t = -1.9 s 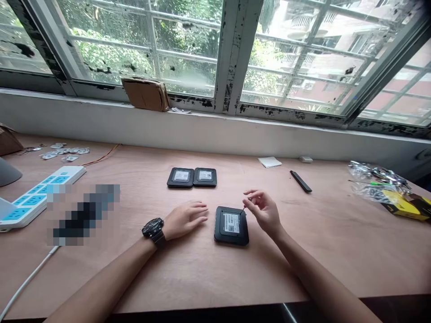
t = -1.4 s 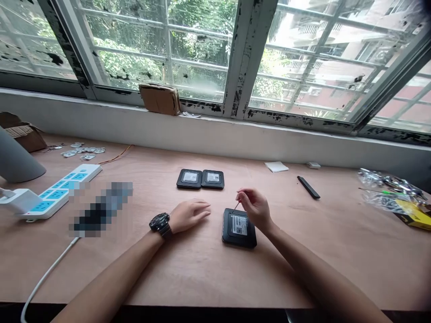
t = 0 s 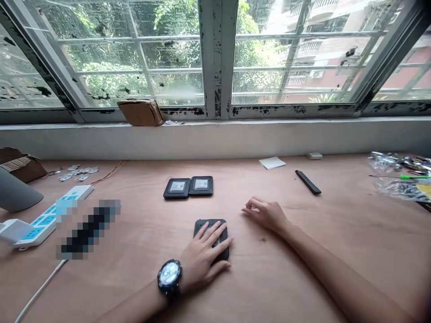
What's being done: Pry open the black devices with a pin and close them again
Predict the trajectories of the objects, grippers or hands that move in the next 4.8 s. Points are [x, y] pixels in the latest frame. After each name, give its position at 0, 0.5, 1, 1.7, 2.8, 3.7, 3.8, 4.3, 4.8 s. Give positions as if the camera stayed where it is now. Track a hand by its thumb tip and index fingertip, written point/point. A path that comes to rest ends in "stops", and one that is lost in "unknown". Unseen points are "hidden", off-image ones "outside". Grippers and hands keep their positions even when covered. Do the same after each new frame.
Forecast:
black square device: [211, 237] [152, 220] [151, 189] [184, 184] stops
black square device: [201, 186] [201, 186] [202, 185] [226, 221] [231, 237] stops
black square device: [177, 188] [177, 188] [177, 188] [207, 186] stops
small red-handled screwdriver pin: [251, 209] [268, 206] [259, 209] [259, 209] [257, 201] [243, 211] [243, 213] [223, 211] [216, 211]
black device cover with label: [201, 184] [201, 184] [202, 184] [226, 218] [231, 235] stops
black device cover with label: [177, 187] [177, 187] [177, 187] [207, 185] stops
left hand: [228, 267]/[234, 238] [162, 235]/[166, 215] [163, 196]/[162, 184] [197, 195]/[197, 183] [213, 251]/[225, 228] [225, 261]/[225, 230] [226, 262]/[225, 230] [205, 247]/[210, 231] [199, 237]/[205, 230]
right hand: [245, 207]/[249, 207] [236, 211]/[233, 209] [205, 205]/[201, 189] [241, 265]/[231, 234] [258, 198]/[257, 195] [250, 202]/[244, 194] [247, 206]/[244, 204] [234, 200]/[227, 203] [224, 201]/[219, 196]

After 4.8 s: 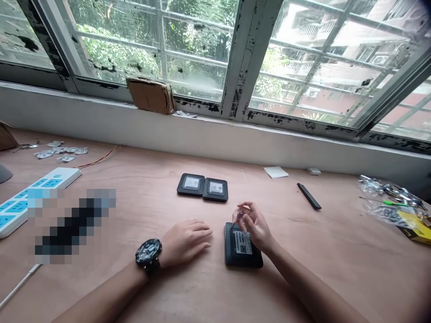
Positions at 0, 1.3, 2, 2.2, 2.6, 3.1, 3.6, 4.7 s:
black square device: [243, 246] [242, 242] [240, 242] [240, 248] [221, 231] [204, 228] [213, 234] [236, 240]
small red-handled screwdriver pin: [237, 220] [287, 227] stops
black device cover with label: [243, 243] [242, 239] [240, 238] [242, 236] [253, 223] [252, 237] [251, 238] [274, 232]
left hand: [210, 244]/[216, 236] [237, 271]/[234, 215] [233, 270]/[229, 210] [234, 270]/[231, 210] [223, 261]/[213, 210] [205, 251]/[199, 211] [199, 257]/[195, 216] [221, 266]/[224, 212]
right hand: [246, 210]/[237, 203] [241, 230]/[250, 222] [240, 243]/[247, 225] [241, 242]/[248, 224] [251, 220]/[256, 214] [267, 229]/[263, 233] [279, 245]/[270, 234] [288, 239]/[282, 209]

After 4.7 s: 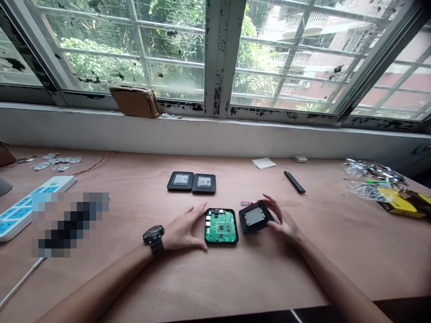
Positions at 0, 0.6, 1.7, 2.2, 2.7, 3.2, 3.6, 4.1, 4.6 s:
small red-handled screwdriver pin: [247, 204] [247, 204] [247, 204] [247, 204] [247, 204] [247, 204] [247, 204] [238, 201] [229, 198]
black device cover with label: [255, 217] [221, 222] [218, 226] [222, 224] [222, 223] [222, 223] [220, 222] [213, 225] [217, 225]
left hand: [206, 250]/[208, 203] [185, 210]/[187, 192] [190, 216]/[193, 201] [194, 221]/[199, 213] [213, 251]/[224, 243] [212, 251]/[225, 243] [202, 242]/[216, 235] [204, 243]/[207, 217] [209, 245]/[209, 220]
right hand: [266, 221]/[262, 195] [210, 242]/[205, 206] [207, 250]/[204, 212] [228, 247]/[223, 206] [233, 249]/[226, 215] [232, 249]/[225, 217] [236, 252]/[226, 222] [245, 207]/[241, 202] [238, 189]/[238, 187]

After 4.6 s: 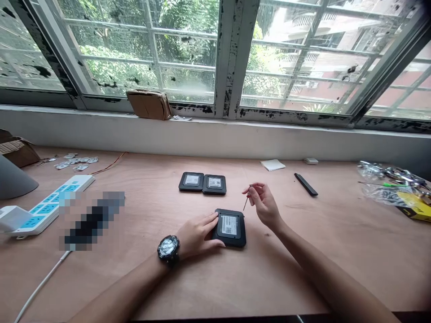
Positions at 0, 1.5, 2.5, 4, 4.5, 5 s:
black square device: [230, 228] [228, 229] [228, 224] [177, 179] [181, 183] [181, 183]
black square device: [214, 184] [214, 184] [214, 184] [214, 184] [214, 184] [234, 201]
small red-handled screwdriver pin: [247, 198] [225, 202] [271, 195] hidden hidden hidden
black device cover with label: [230, 225] [228, 226] [227, 222] [177, 179] [181, 182] [181, 182]
black device cover with label: [214, 182] [214, 182] [214, 182] [214, 182] [214, 182] [234, 199]
left hand: [223, 245]/[221, 220] [215, 234]/[219, 226] [225, 246]/[236, 230] [190, 190]/[191, 177] [213, 191]/[210, 176] [234, 208]/[228, 191]
right hand: [252, 190]/[251, 188] [227, 193]/[224, 196] [275, 188]/[277, 187] [253, 207]/[251, 208] [252, 206]/[251, 207] [257, 200]/[256, 201]

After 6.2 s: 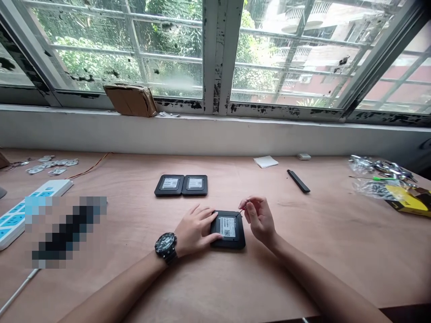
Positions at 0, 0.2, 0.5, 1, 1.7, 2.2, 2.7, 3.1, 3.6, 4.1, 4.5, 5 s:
black square device: [228, 230] [228, 229] [229, 230] [228, 230] [228, 230] [228, 230] [228, 229] [226, 228] [210, 230] [208, 228] stops
small red-handled screwdriver pin: [242, 209] [241, 208] [240, 209] [219, 208] [246, 211] [254, 208] [261, 206] stops
black device cover with label: [228, 227] [228, 227] [228, 228] [228, 227] [228, 227] [228, 227] [228, 226] [226, 224] [232, 216] [246, 230] stops
left hand: [222, 237]/[221, 214] [222, 238]/[221, 215] [217, 241]/[219, 216] [197, 230]/[203, 220] [197, 228]/[203, 220] [206, 244]/[207, 212] [223, 256]/[219, 206] [220, 257]/[215, 202] [211, 263]/[200, 209] [205, 256]/[203, 205] [199, 256]/[194, 206] [193, 252]/[194, 211]
right hand: [249, 205]/[248, 203] [246, 204]/[242, 202] [245, 199]/[238, 199] [222, 200]/[220, 201] [254, 201]/[248, 199] [248, 208]/[245, 205] [230, 221]/[237, 213] [225, 229]/[233, 215] [235, 210]/[235, 210] [262, 222]/[258, 226] [262, 226]/[253, 215] [261, 252]/[253, 209]

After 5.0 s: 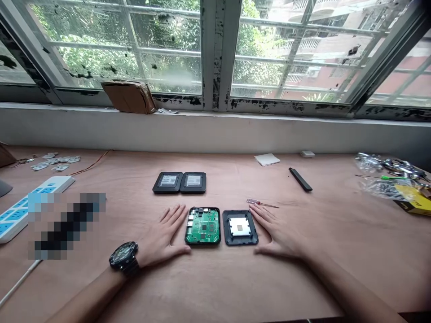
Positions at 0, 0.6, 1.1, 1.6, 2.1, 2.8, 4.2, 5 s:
black square device: [203, 226] [208, 227] [213, 229] [213, 231] [212, 229] [219, 227] [217, 229] [218, 243]
black device cover with label: [240, 227] [263, 220] [216, 225] [215, 228] [213, 227] [219, 224] [218, 226] [218, 240]
right hand: [258, 252]/[251, 208] [270, 226]/[267, 192] [210, 252]/[202, 209] [204, 252]/[201, 212] [200, 249]/[200, 211] [216, 257]/[224, 211] unknown

